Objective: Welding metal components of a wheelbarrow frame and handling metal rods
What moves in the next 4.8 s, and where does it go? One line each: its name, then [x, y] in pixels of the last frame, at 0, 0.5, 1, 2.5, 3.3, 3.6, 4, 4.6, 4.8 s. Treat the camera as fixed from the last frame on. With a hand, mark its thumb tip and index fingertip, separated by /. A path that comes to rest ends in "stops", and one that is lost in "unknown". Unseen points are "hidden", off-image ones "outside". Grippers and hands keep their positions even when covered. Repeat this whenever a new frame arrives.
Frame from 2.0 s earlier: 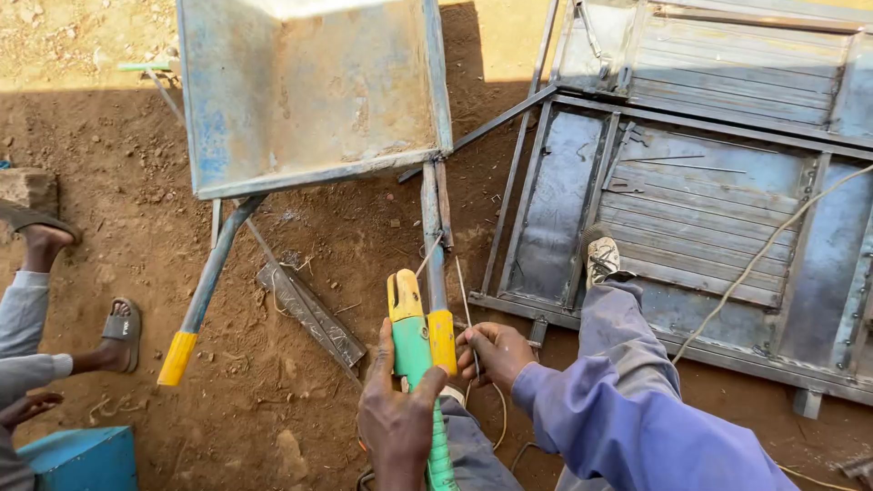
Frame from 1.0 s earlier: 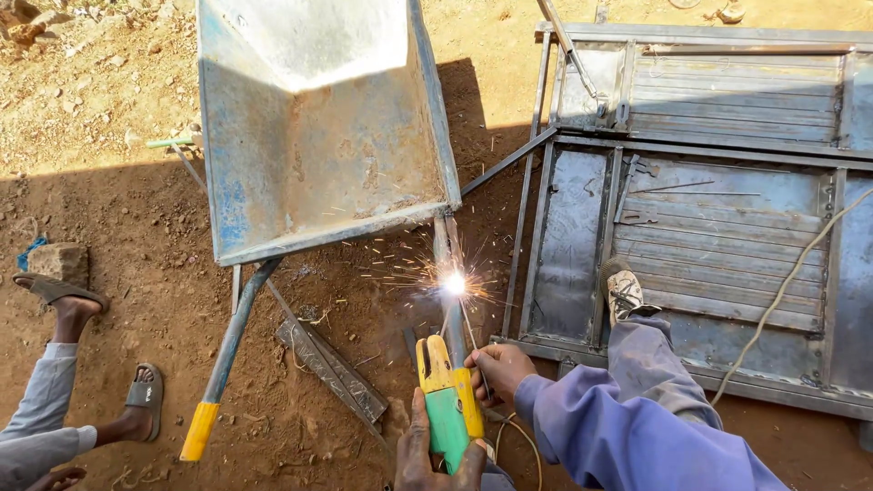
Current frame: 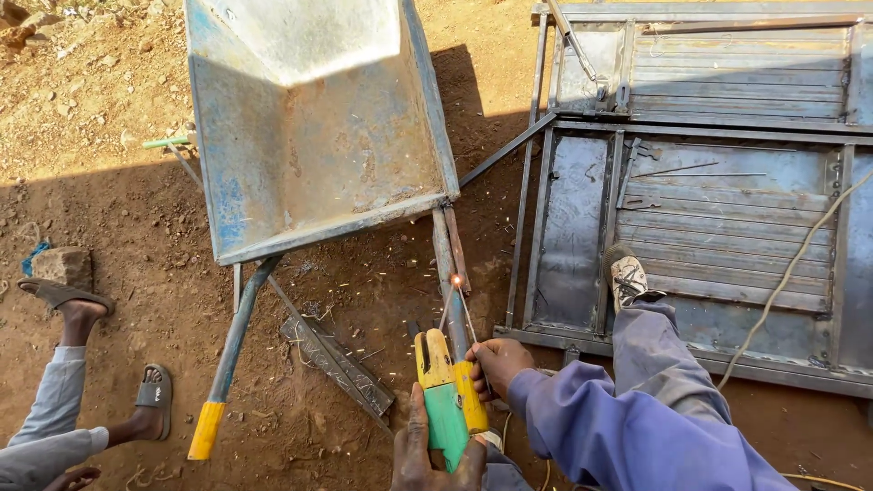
left hand: [481, 439]/[410, 387] [482, 437]/[413, 381] [481, 439]/[411, 385] [479, 438]/[417, 387] [484, 427]/[415, 393] [493, 418]/[438, 417] stops

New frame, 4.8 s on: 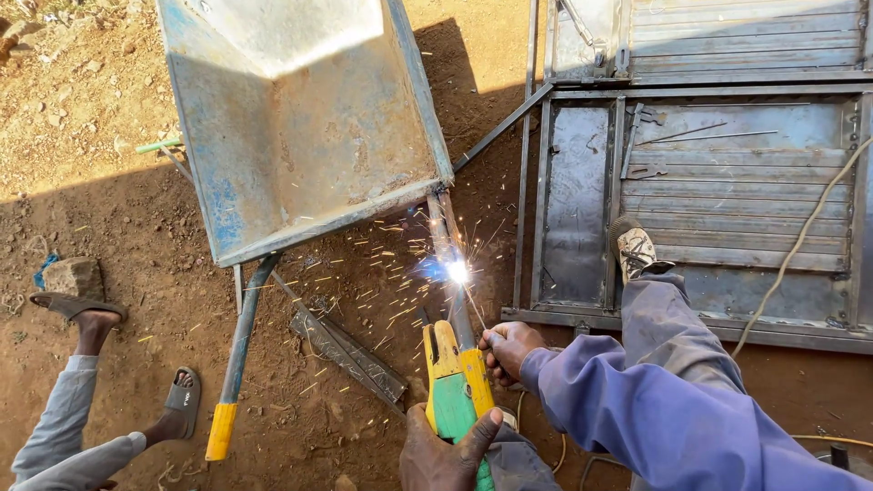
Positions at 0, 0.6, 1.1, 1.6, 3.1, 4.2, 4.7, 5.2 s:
left hand: [499, 411]/[444, 418] [501, 408]/[444, 420] [486, 398]/[445, 420] [483, 399]/[448, 423] [442, 401]/[447, 426] stops

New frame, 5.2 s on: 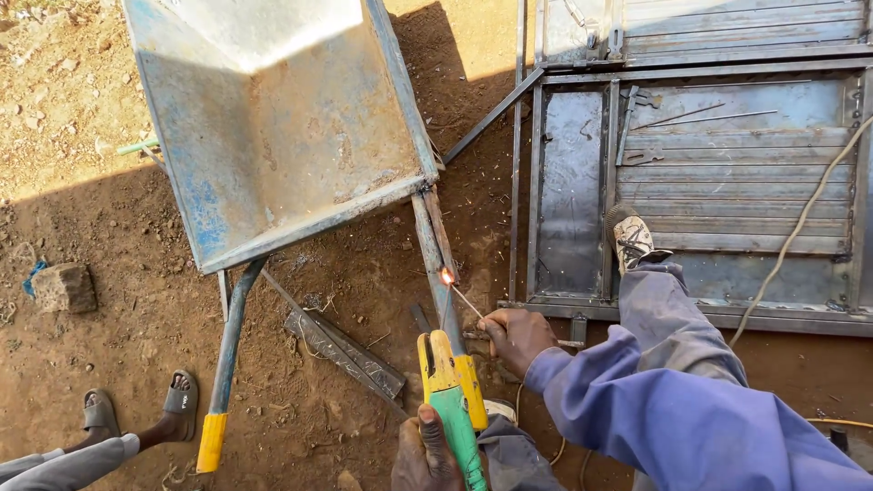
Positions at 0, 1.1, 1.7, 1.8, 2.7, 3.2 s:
yellow and green electrode holder: [446, 402] [446, 401] [446, 403] [445, 403] [460, 304] [477, 285]
thin metal filler rod: [468, 303] [473, 307] [468, 301] [468, 301] [493, 254] [508, 227]
left hand: [425, 409]/[437, 433] [422, 410]/[438, 433] [422, 410]/[437, 433] [423, 409]/[439, 437] [425, 315]/[438, 312] [440, 297]/[457, 296]

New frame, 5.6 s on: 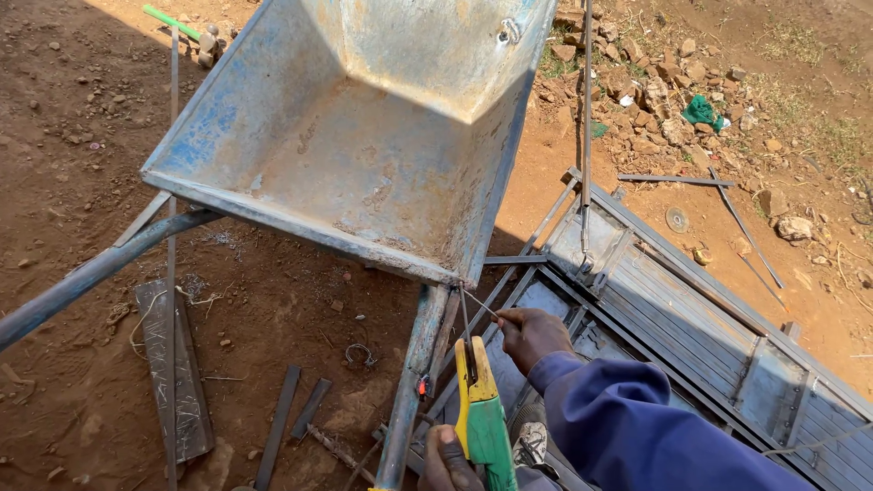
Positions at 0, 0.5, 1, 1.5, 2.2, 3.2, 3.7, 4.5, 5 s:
yellow and green electrode holder: [483, 413] [481, 408] [481, 407] [476, 410] [474, 406] stops
left hand: [445, 429]/[462, 440] [448, 426]/[456, 434] [444, 431]/[448, 432] [442, 431]/[436, 429] [437, 424]/[438, 421] [435, 418]/[431, 417] stops
right hand: [500, 322]/[493, 316] [503, 321]/[495, 317] [504, 318]/[495, 309] [504, 324]/[497, 317] [494, 328]/[484, 327] [487, 332]/[478, 326] [487, 328]/[476, 326] [493, 326]/[487, 319] [494, 327]/[484, 323]

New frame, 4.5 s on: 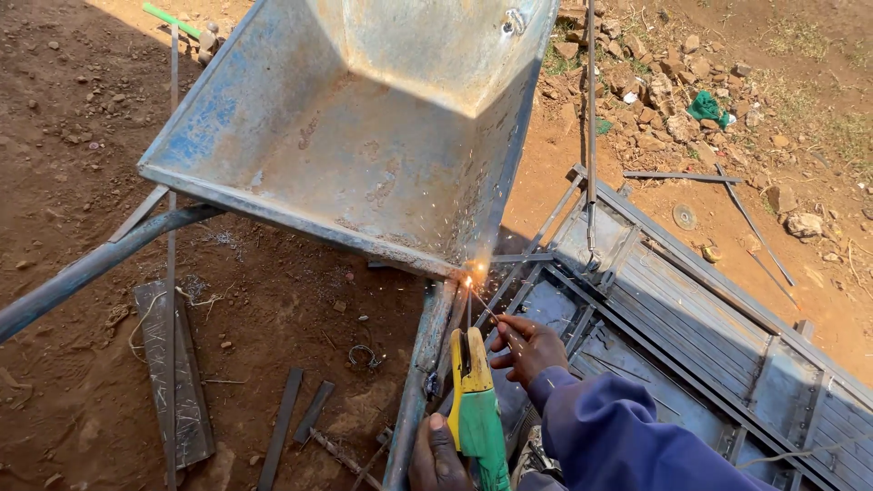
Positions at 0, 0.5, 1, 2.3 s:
left hand: [437, 421]/[443, 419] [438, 420]/[437, 418] [458, 425]/[434, 418] [438, 426]/[434, 422]
right hand: [501, 325]/[494, 318] [502, 326]/[491, 322] [502, 322]/[491, 321] [519, 321]/[505, 309]

